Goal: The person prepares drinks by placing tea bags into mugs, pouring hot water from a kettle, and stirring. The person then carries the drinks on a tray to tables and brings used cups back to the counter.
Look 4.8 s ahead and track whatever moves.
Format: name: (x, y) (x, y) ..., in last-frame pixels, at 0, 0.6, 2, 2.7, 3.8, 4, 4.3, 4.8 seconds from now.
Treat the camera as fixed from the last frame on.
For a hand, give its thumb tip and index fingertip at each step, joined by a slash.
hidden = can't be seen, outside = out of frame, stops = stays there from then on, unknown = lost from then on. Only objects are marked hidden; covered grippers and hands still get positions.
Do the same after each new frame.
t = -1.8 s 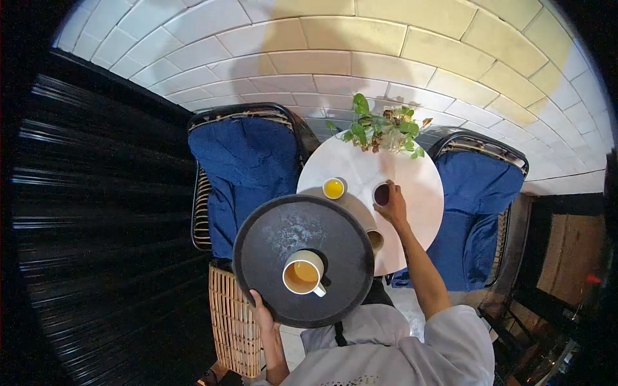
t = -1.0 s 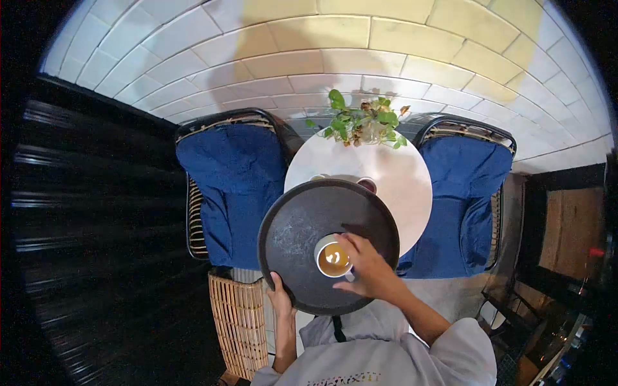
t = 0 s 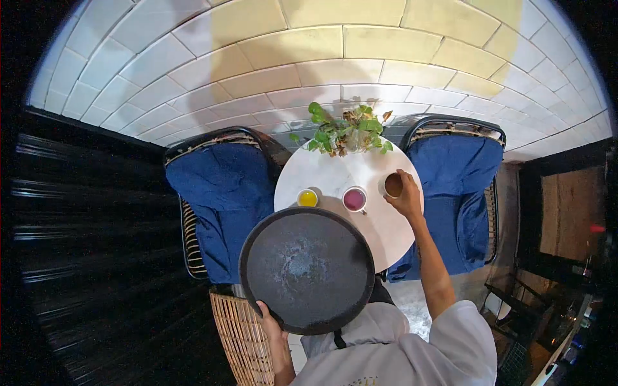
round dark serving tray: (307, 271) (296, 272) (473, 353) (483, 371) (498, 311) (497, 318) (491, 320) (491, 320)
white mug with patterned handle: (354, 200) (354, 200) (488, 374) (494, 384) (517, 330) (508, 322) hidden hidden
left hand: (258, 302)/(263, 298) (249, 304)/(255, 297) (469, 342)/(456, 338) (501, 351)/(493, 343) (510, 299)/(497, 297) (509, 307)/(493, 305) (501, 309)/(484, 311) (499, 309)/(484, 312)
right hand: (386, 198)/(399, 170) (358, 211)/(366, 182) (475, 374)/(497, 366) (488, 385)/outside (512, 333)/(510, 333) (504, 324)/(502, 324) (494, 323)/(494, 322) (495, 320)/(495, 323)

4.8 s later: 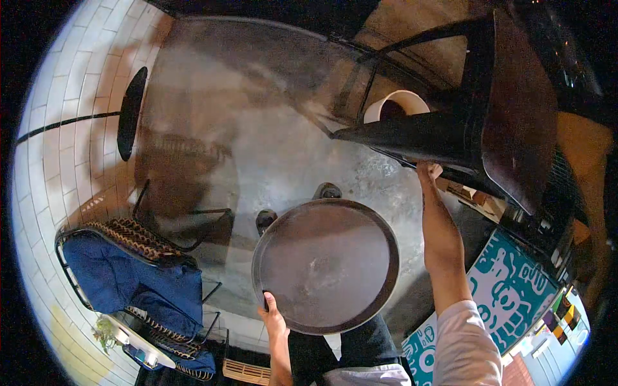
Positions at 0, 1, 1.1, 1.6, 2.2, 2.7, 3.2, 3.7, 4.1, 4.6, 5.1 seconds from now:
round dark serving tray: (325, 266) outside outside outside outside outside outside outside outside outside (499, 376)
white mug with patterned handle: hidden outside outside outside outside outside outside outside outside (469, 385) (496, 364)
left hand: (265, 292)/(264, 300) outside/(333, 379) outside outside outside outside outside outside outside outside/(468, 384) (497, 365)/(495, 363)
right hand: (418, 155)/(427, 156) outside outside outside outside outside outside outside outside outside (489, 369)/(490, 368)

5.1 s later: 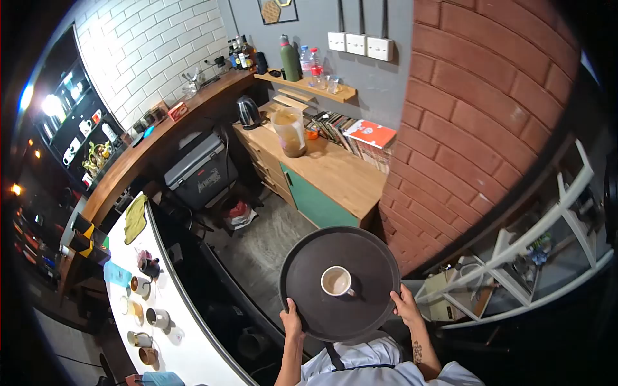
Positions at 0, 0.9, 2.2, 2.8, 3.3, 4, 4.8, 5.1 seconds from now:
round dark serving tray: (340, 284) (324, 164) (290, 160) hidden hidden hidden hidden hidden
white mug with patterned handle: (336, 282) (328, 186) (226, 213) (179, 343) (178, 371) (172, 375) (163, 370) (163, 370)
left hand: (287, 297)/(299, 299) (299, 196)/(304, 207) (233, 235)/(222, 238) (190, 343)/(177, 354) (179, 368)/(172, 378) (178, 373)/(169, 381) (160, 327)/(162, 327) (142, 321)/(146, 323)
right hand: (390, 293)/(389, 287) (362, 189)/(367, 187) (236, 208)/(242, 211) (185, 334)/(194, 335) (182, 362)/(190, 361) (169, 328)/(171, 328) (155, 267)/(137, 260) (151, 268)/(136, 262)

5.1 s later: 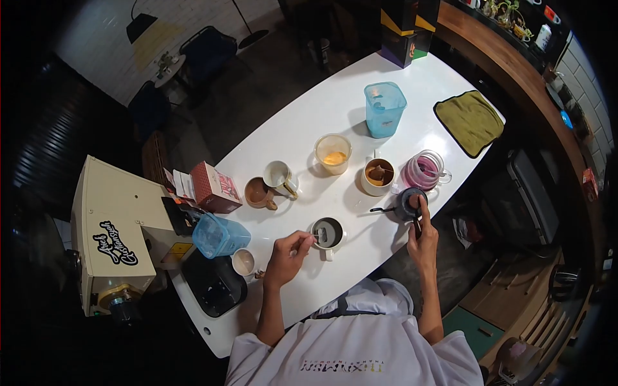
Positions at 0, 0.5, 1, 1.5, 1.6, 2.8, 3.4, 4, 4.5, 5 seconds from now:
black gooseneck kettle: (409, 205) (376, 206) (367, 206) (368, 202) (368, 204) (371, 205) (370, 205) (368, 206) (370, 206) (382, 213)
right hand: (413, 228)/(423, 196) (387, 237)/(377, 204) (380, 238)/(364, 206) (379, 235)/(364, 205) (379, 235)/(362, 205) (382, 237)/(366, 208) (382, 238)/(366, 209) (380, 238)/(364, 208) (383, 239)/(367, 207) (390, 234)/(400, 200)

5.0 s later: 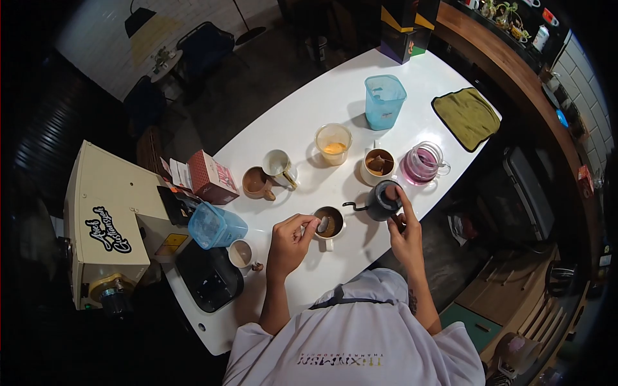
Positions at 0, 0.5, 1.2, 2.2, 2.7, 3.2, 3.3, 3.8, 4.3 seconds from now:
black gooseneck kettle: (384, 200) (409, 201) (407, 196) (402, 196) stops
tea bag with string and tag: (323, 225) (320, 223) (324, 221) (322, 227) (318, 215) (333, 210) (338, 203) (350, 185) (371, 153)
white mug with dark interior: (327, 224) (327, 224) (327, 224) (327, 224) (327, 224) (331, 218) (333, 214) (343, 201) (344, 198)
left hand: (318, 223)/(317, 222) (312, 221)/(312, 220) (314, 219)/(316, 219) (319, 222)/(313, 220) (322, 252)/(295, 216) (342, 233)/(314, 204) (345, 229)/(317, 200) (354, 213)/(329, 186) (356, 213)/(329, 184)
right hand: (392, 223)/(402, 187) (416, 221)/(424, 190) (413, 216)/(423, 185) (322, 232)/(315, 218) (322, 207)/(320, 213) (337, 193)/(335, 200) (341, 189)/(338, 197) (368, 152)/(361, 162) (386, 131)/(381, 141)

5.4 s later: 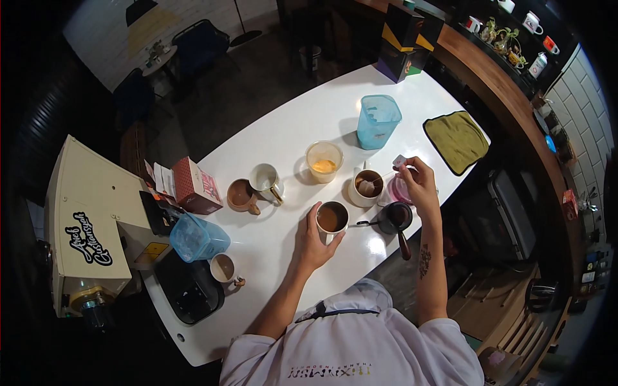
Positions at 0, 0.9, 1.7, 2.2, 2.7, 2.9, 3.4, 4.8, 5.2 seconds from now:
black gooseneck kettle: (394, 218) (394, 218) (387, 210) (388, 209) (391, 207) (382, 210) (378, 209) (384, 215) (395, 222)
white mug with dark interior: (331, 218) (334, 219) (335, 232) stops
left hand: (343, 234)/(318, 204) (341, 235)/(319, 203) (339, 251)/(325, 215) (340, 250)/(325, 214) (340, 251)/(324, 215) (339, 251)/(325, 215) (339, 251)/(325, 216) (338, 252)/(324, 216) (343, 255)/(323, 215)
right hand: (402, 165)/(399, 167) (398, 245)/(414, 210) (389, 245)/(381, 216) (393, 240)/(380, 214) (396, 241)/(383, 212) (389, 244)/(374, 215) (386, 243)/(369, 215) (390, 248)/(384, 213) (397, 248)/(405, 216)

